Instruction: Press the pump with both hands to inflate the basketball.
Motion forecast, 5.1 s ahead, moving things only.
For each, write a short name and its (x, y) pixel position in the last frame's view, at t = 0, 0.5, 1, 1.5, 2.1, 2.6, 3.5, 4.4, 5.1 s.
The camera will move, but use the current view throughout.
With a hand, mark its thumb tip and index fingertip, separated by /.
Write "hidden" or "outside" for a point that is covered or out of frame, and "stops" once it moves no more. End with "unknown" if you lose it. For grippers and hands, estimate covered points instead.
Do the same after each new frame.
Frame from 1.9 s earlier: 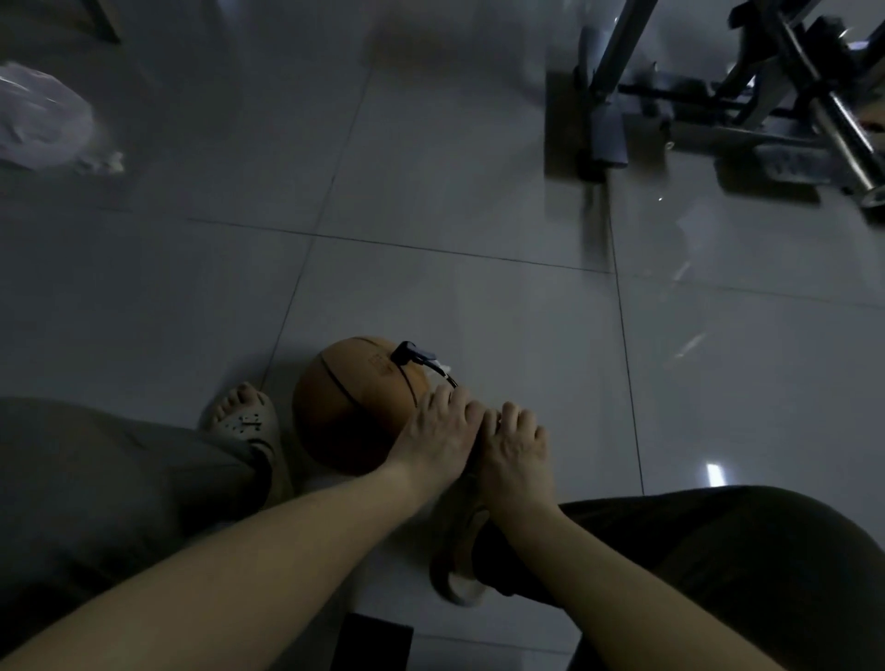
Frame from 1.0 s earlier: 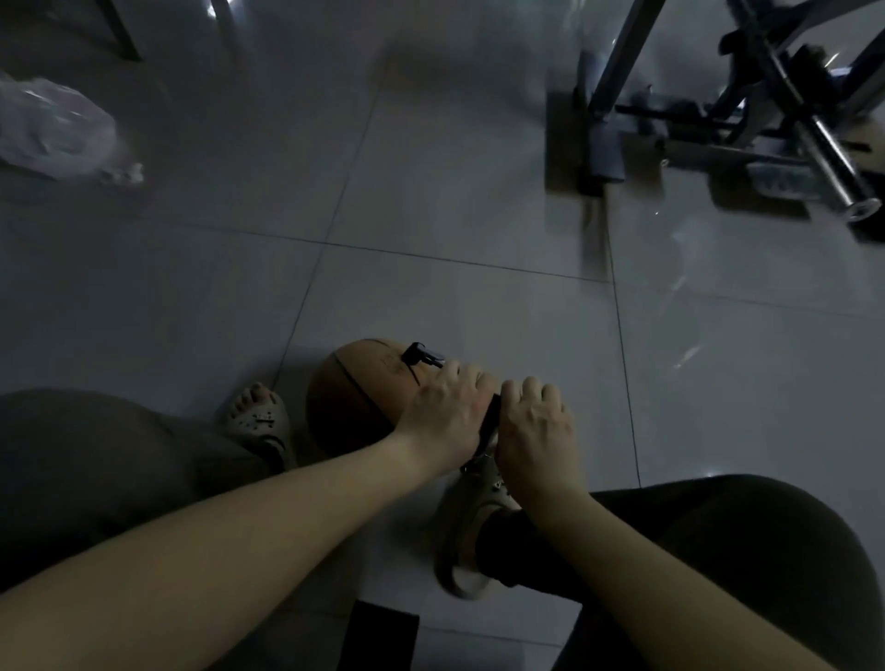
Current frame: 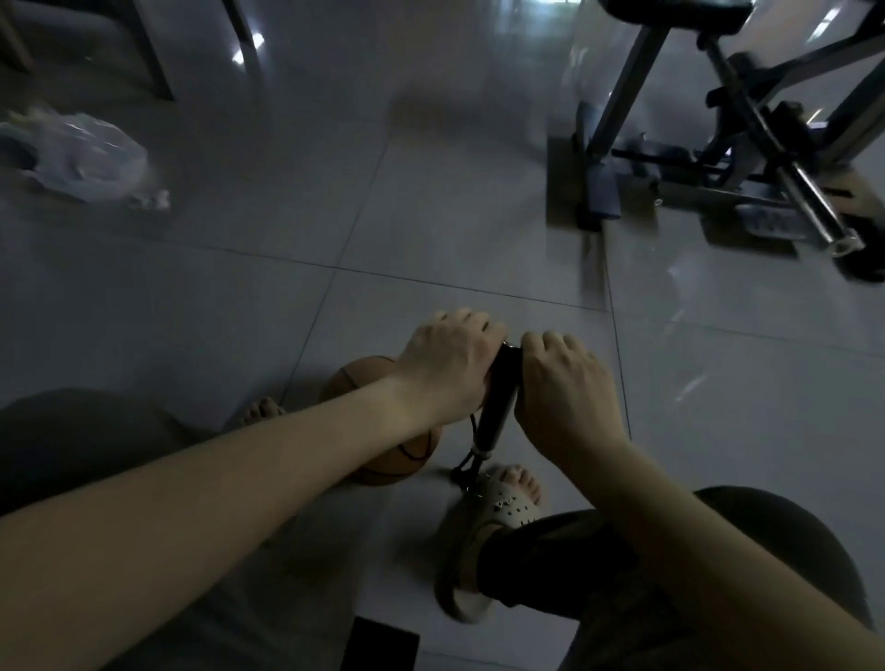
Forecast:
black hand air pump: (499, 392) (490, 438) (481, 439) (500, 426) (488, 447) (501, 420) (490, 427) (486, 443) (498, 425)
left hand: (491, 356)/(492, 347) (481, 418)/(480, 414) (464, 428)/(467, 413) (500, 406)/(494, 397) (480, 423)/(483, 413) (491, 395)/(490, 390) (479, 410)/(478, 401) (472, 420)/(472, 412) (492, 411)/(488, 399)
right hand: (522, 371)/(527, 367) (505, 437)/(506, 428) (496, 444)/(497, 427) (513, 422)/(514, 412) (495, 446)/(500, 431) (526, 440)/(526, 406) (512, 431)/(509, 409) (497, 442)/(503, 430) (521, 430)/(518, 421)

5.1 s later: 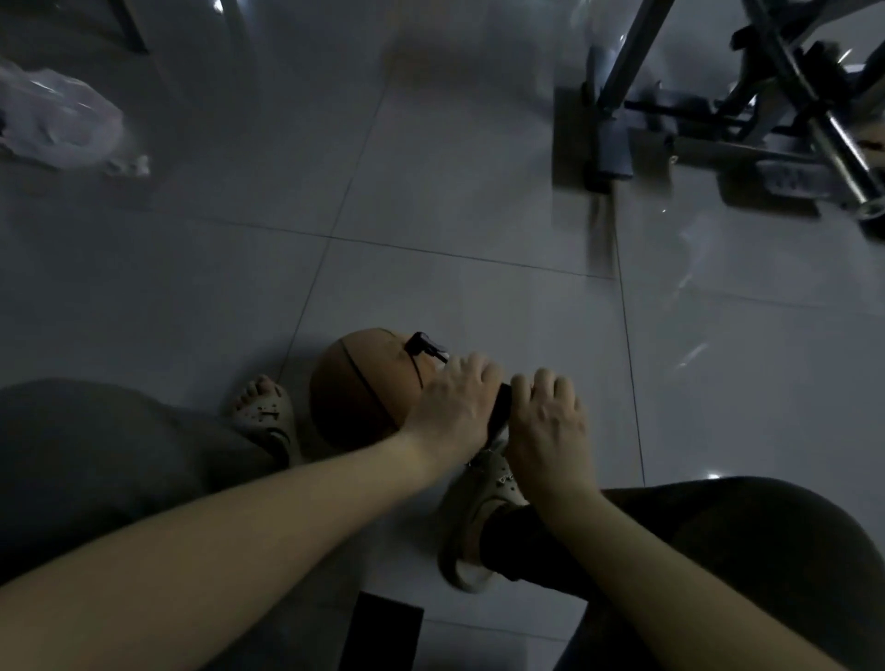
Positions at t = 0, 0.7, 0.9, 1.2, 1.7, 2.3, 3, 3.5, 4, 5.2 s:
black hand air pump: (501, 410) (489, 429) (502, 391) (499, 415) (486, 436) (502, 390) (491, 442) (497, 422) stops
left hand: (494, 397)/(490, 383) (475, 405)/(480, 394) (482, 354)/(487, 345) (483, 382)/(485, 381) (472, 409)/(472, 397) (485, 346)/(490, 341) (480, 421)/(482, 414) (493, 410)/(488, 395) (489, 401)/(487, 393) (492, 399)/(486, 393)
right hand: (525, 414)/(522, 404) (509, 431)/(507, 413) (540, 371)/(536, 362) (528, 423)/(524, 405) (502, 450)/(506, 428) (537, 375)/(530, 358) (504, 447)/(509, 437) (518, 419)/(511, 406) (511, 420)/(513, 408) (525, 409)/(521, 398)

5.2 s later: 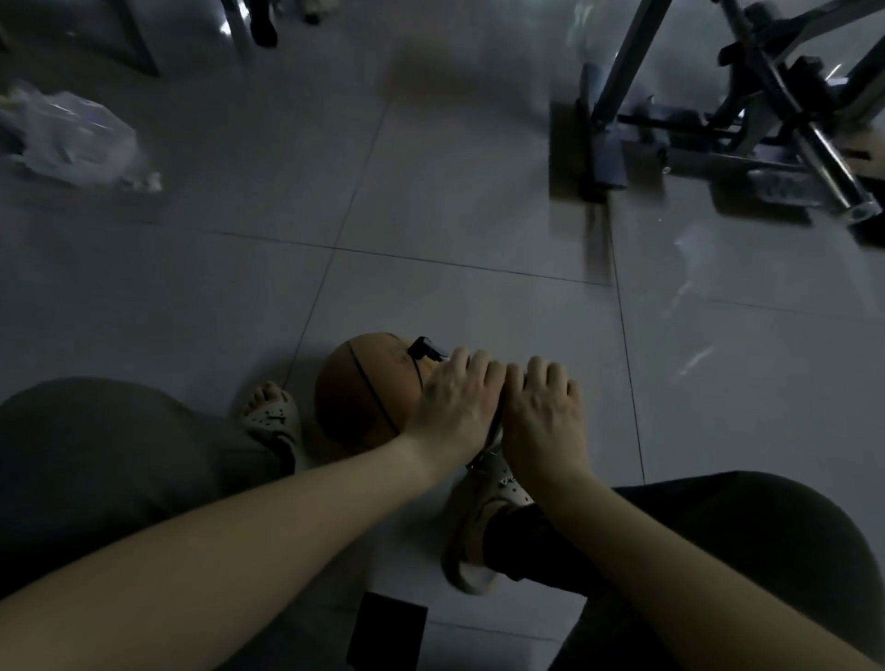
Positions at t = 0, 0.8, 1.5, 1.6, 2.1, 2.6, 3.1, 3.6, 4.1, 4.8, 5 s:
black hand air pump: (499, 414) (492, 434) (501, 419) (496, 426) (494, 424) (499, 405) (493, 434) (500, 407) (494, 411) (492, 428) (491, 404)
left hand: (491, 394)/(486, 390) (486, 425)/(484, 402) (490, 399)/(492, 394) (486, 406)/(490, 398) (488, 409)/(487, 394) (495, 386)/(492, 378) (477, 419)/(482, 406) (485, 381)/(491, 371) (498, 397)/(488, 383) (482, 407)/(483, 395) (472, 372)/(480, 363)
right hand: (523, 404)/(519, 395) (497, 430)/(502, 410) (510, 415)/(516, 398) (503, 427)/(511, 406) (496, 422)/(502, 402) (515, 387)/(516, 388) (506, 433)/(506, 425) (530, 388)/(524, 379) (519, 410)/(515, 399) (503, 421)/(501, 409) (513, 375)/(513, 372)

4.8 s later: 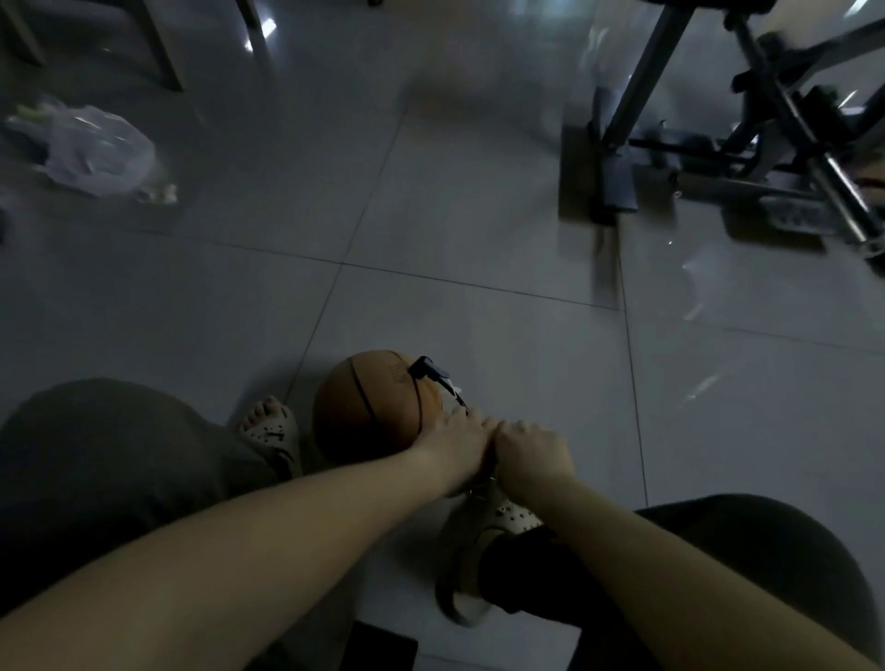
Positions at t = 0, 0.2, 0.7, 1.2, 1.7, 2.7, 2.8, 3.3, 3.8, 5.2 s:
black hand air pump: (491, 457) (489, 434) (495, 449) (490, 461) (499, 432) (490, 447) (494, 426) (496, 447) (490, 456) (485, 462)
left hand: (481, 434)/(483, 422) (471, 401)/(480, 391) (486, 438)/(485, 428) (481, 441)/(483, 429) (489, 406)/(489, 397) (484, 429)/(484, 412) (477, 403)/(484, 386) (485, 431)/(484, 425) (480, 437)/(481, 425) (475, 438)/(479, 426)
right hand: (502, 450)/(501, 437) (512, 406)/(513, 403) (504, 452)/(508, 433) (496, 462)/(503, 441) (516, 425)/(519, 415) (506, 440)/(508, 427) (508, 405)/(517, 396) (514, 438)/(513, 435) (501, 449)/(506, 442) (491, 462)/(499, 443)

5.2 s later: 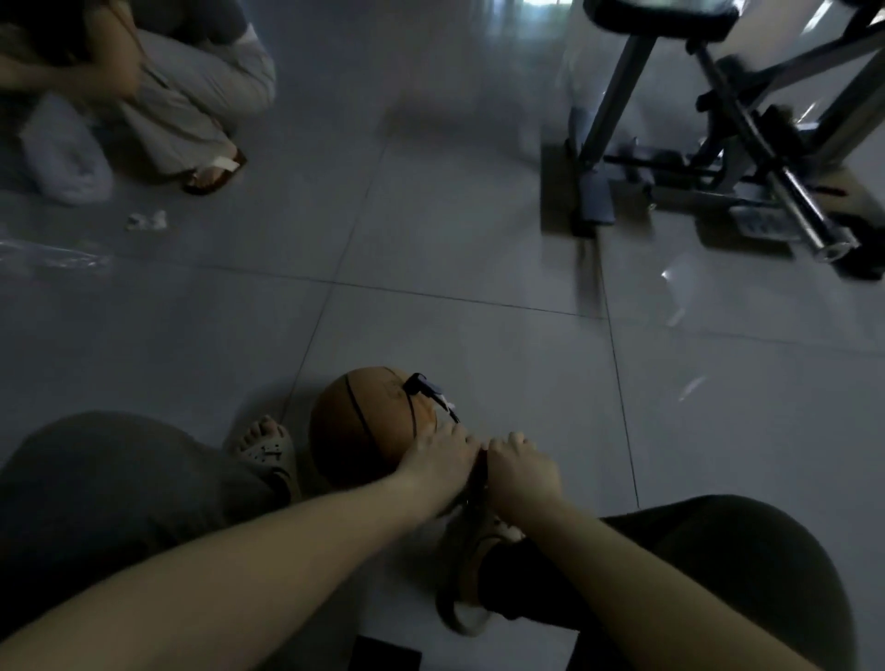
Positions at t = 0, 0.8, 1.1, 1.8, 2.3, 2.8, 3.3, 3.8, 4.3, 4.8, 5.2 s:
black hand air pump: (480, 470) (474, 483) (484, 466) (489, 446) (483, 466) (488, 410) (487, 452) (484, 469) (489, 450) (485, 474) (486, 452)
left hand: (469, 448)/(472, 436) (458, 465)/(463, 457) (477, 444)/(477, 434) (484, 436)/(479, 429) (474, 455)/(476, 443) (478, 369)/(475, 360) (472, 439)/(476, 430) (469, 463)/(473, 444) (479, 433)/(480, 428) (471, 470)/(473, 448) (478, 433)/(482, 421)
right hand: (485, 471)/(492, 452) (489, 487)/(491, 472) (491, 461)/(497, 450) (509, 446)/(507, 444) (488, 461)/(495, 452) (518, 393)/(514, 380) (504, 457)/(505, 444) (491, 473)/(496, 451) (511, 455)/(507, 441) (494, 469)/(496, 461) (504, 447)/(500, 429)

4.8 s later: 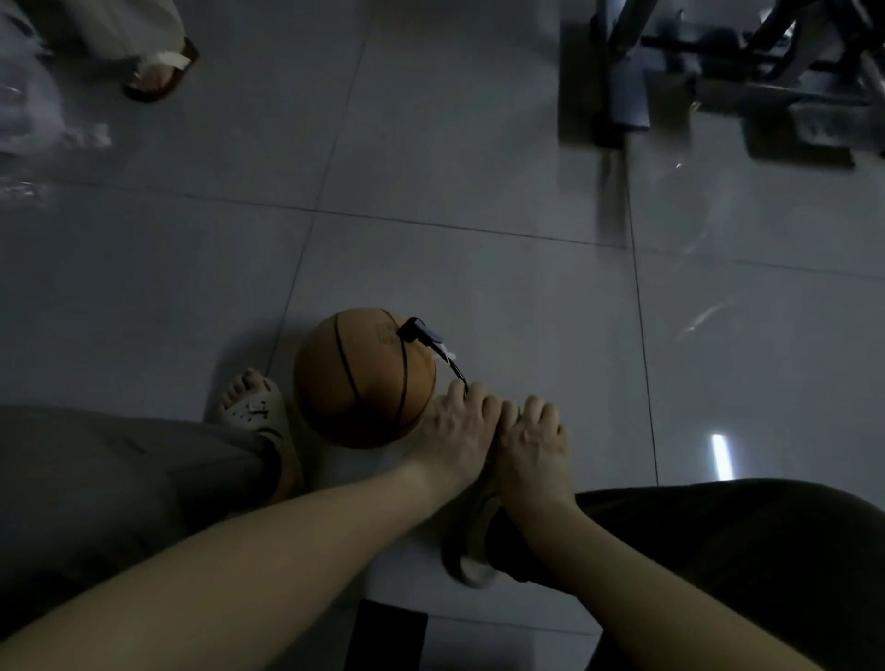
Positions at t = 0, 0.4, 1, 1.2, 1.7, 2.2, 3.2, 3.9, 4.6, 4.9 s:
black hand air pump: (495, 447) (498, 432) (505, 429) (497, 441) (500, 433) (505, 429) (513, 396) (496, 442) (506, 410) (503, 435)
left hand: (479, 441)/(482, 418) (489, 410)/(494, 394) (494, 404)/(491, 401) (481, 421)/(484, 415) (481, 407)/(487, 388) (496, 409)/(490, 403) (510, 352)/(500, 334) (477, 428)/(481, 413) (497, 370)/(496, 359) (491, 409)/(492, 407)
right hand: (506, 442)/(509, 432) (521, 426)/(515, 403) (521, 424)/(521, 413) (510, 443)/(511, 430) (525, 428)/(521, 412) (527, 428)/(526, 419) (540, 364)/(549, 352) (508, 448)/(511, 436) (532, 381)/(534, 370) (518, 436)/(523, 419)

